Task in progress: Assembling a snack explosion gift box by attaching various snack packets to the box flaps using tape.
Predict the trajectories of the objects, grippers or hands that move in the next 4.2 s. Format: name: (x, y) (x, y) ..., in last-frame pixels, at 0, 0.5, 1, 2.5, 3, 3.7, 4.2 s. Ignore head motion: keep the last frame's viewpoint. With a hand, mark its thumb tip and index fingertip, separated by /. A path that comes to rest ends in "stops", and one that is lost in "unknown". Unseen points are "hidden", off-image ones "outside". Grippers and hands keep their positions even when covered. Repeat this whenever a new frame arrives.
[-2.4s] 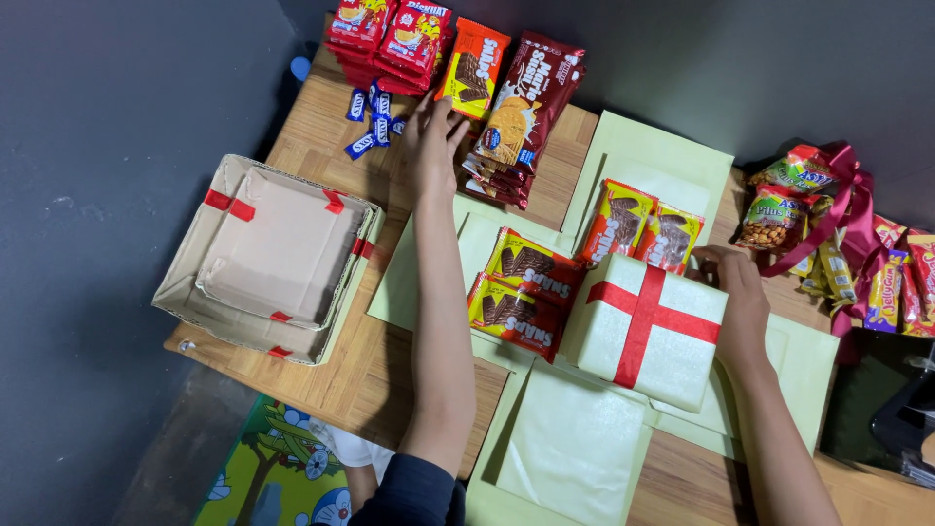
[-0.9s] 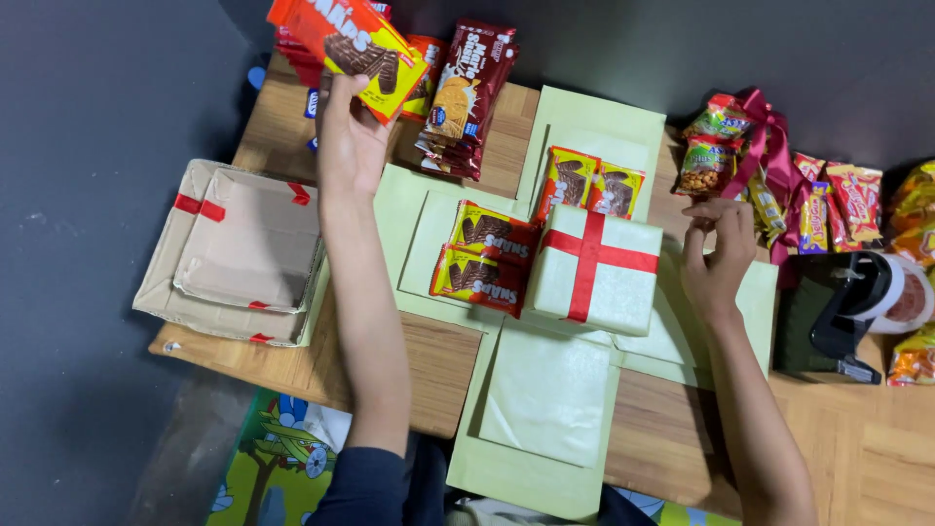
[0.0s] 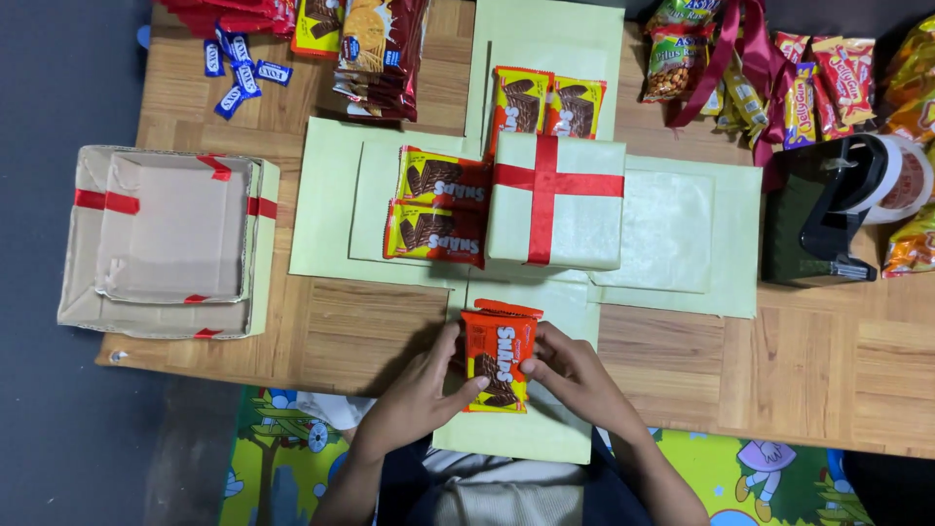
orange and yellow Snaps packet: (498, 361) (506, 323) (506, 312) (505, 304) stops
orange and yellow Snaps packet: (511, 311) (563, 312) (558, 307) stops
left hand: (481, 384)/(468, 328) (505, 337)/(475, 280) (510, 351)/(504, 298) (510, 334)/(504, 287) (506, 362)/(544, 321) (516, 359)/(542, 321) (520, 355)/(543, 316)
right hand: (523, 366)/(513, 347) (572, 319)/(594, 277) (569, 309)/(586, 265) (551, 310)/(575, 268) (548, 308)/(581, 274) (567, 325)/(573, 277) (557, 321)/(569, 277)

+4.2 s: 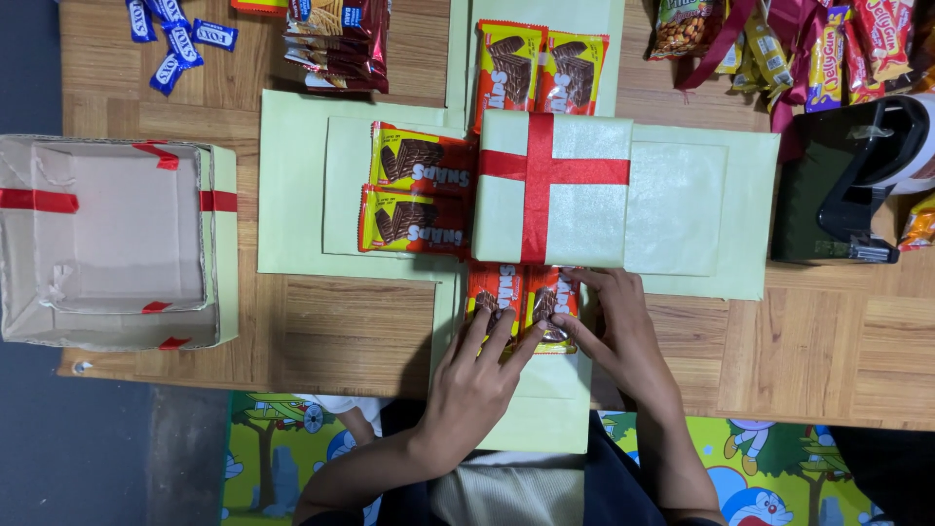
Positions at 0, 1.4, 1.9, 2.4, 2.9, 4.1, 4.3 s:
left hand: (513, 362)/(537, 321) (536, 360)/(539, 320) (538, 361)/(539, 319) (533, 359)/(540, 323) (530, 358)/(545, 324) (545, 371)/(540, 321) (545, 373)/(541, 321)
right hand: (554, 322)/(567, 272) (563, 314)/(566, 289) (562, 314)/(560, 274) (564, 311)/(558, 273) (559, 312)/(561, 273) (604, 314)/(576, 277) (648, 288)/(636, 269)

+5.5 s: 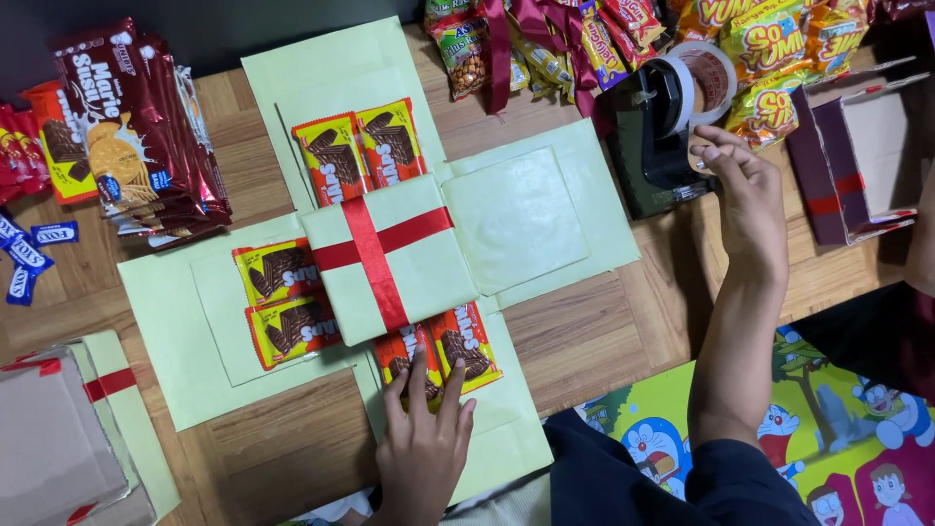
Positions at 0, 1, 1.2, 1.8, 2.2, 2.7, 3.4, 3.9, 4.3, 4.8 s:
left hand: (467, 404)/(458, 366) (469, 404)/(461, 367) (470, 405)/(461, 370) (469, 406)/(460, 369) (477, 399)/(461, 361) (470, 396)/(455, 360) (468, 395)/(459, 358) (467, 395)/(453, 372) (465, 394)/(452, 380) (467, 398)/(448, 400)
right hand: (708, 150)/(692, 153) (714, 203)/(713, 219) (710, 203)/(708, 221) (719, 205)/(705, 212) (622, 287)/(630, 275) (487, 355)/(472, 344) (479, 346)/(476, 331) (464, 351)/(461, 331) (464, 357)/(447, 327) (456, 353)/(434, 322)

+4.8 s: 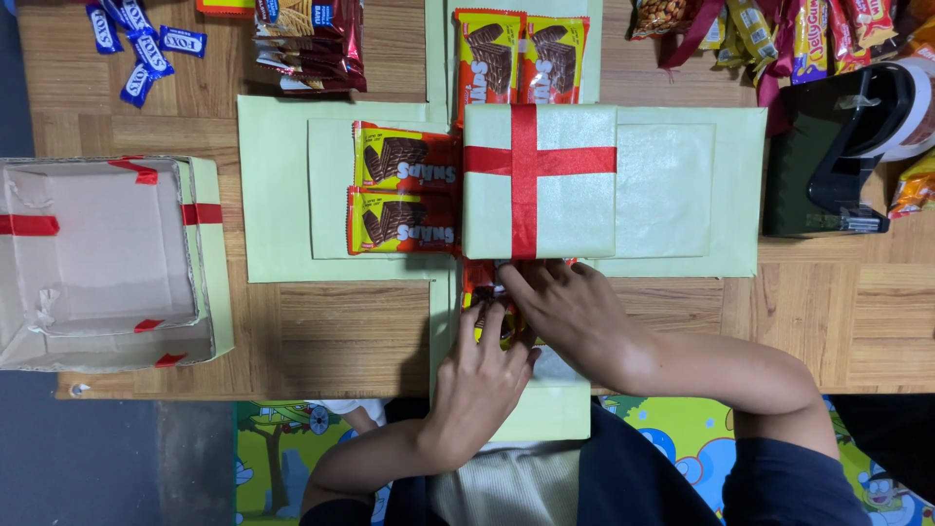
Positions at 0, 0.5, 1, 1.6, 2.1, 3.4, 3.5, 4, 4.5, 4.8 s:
left hand: (527, 351)/(508, 347) (529, 346)/(524, 320) (531, 350)/(528, 312) (528, 350)/(530, 309) (530, 353)/(531, 312) (520, 356)/(524, 320) stops
right hand: (527, 304)/(519, 266) (550, 297)/(552, 254) (537, 300)/(552, 272) (551, 296)/(555, 276) (538, 297)/(550, 274) (767, 221)/(765, 243) (878, 183)/(886, 192) (865, 184)/(844, 196) (885, 183)/(874, 215) (888, 184)/(871, 204)

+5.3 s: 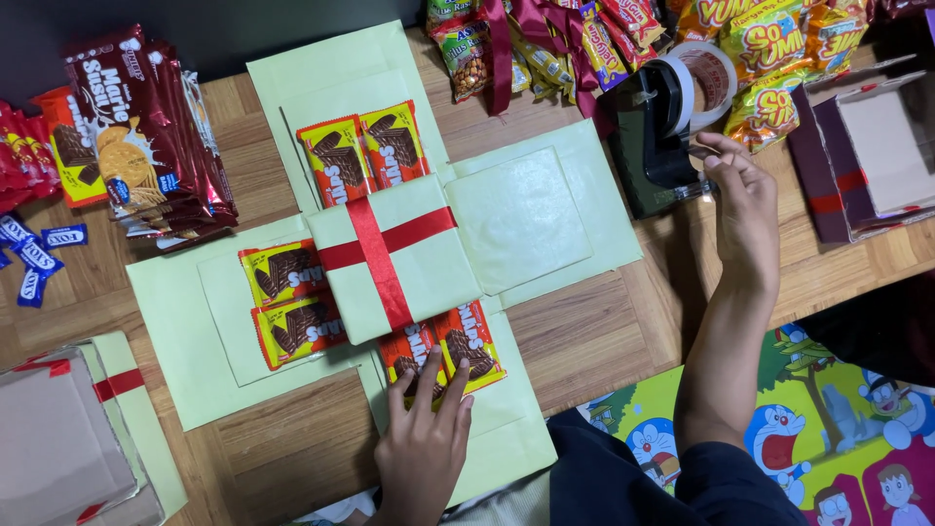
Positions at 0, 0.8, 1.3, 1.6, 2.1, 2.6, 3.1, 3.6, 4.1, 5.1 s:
left hand: (465, 403)/(463, 369) (465, 405)/(463, 369) (464, 403)/(462, 369) (466, 403)/(464, 371) (467, 402)/(464, 367) (467, 401)/(462, 368) (467, 401)/(457, 365) (467, 404)/(456, 365) (442, 415)/(476, 354) (503, 426)/(473, 354)
right hand: (709, 163)/(720, 189) (712, 200)/(725, 221) (711, 207)/(730, 229) (700, 208)/(719, 228) (695, 220)/(711, 236) (665, 279)/(664, 275) (527, 360)/(485, 334) (509, 347)/(496, 324) (507, 350)/(491, 324) (515, 346)/(490, 291)

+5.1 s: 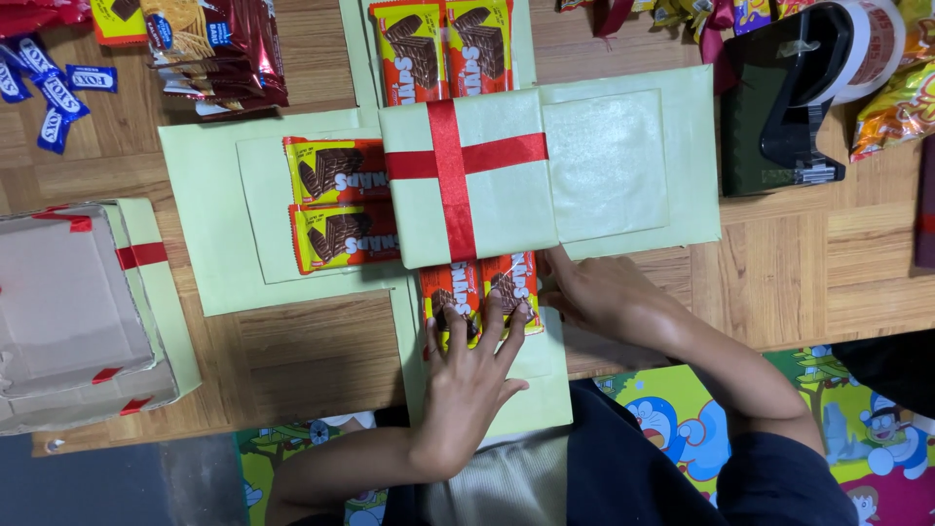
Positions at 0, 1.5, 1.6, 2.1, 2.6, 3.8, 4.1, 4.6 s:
left hand: (527, 380)/(516, 302) (531, 378)/(522, 300) (531, 378)/(522, 300) (530, 377)/(519, 302) (531, 379)/(524, 304) (494, 327)/(503, 309) (469, 316)/(479, 304) (442, 297)/(450, 287)
right hand: (556, 302)/(545, 238) (555, 302)/(544, 321) (555, 303)/(548, 323) (552, 309)/(549, 323) (548, 303)/(561, 322) (566, 275)/(579, 286) (763, 170)/(765, 167) (844, 138)/(820, 145)

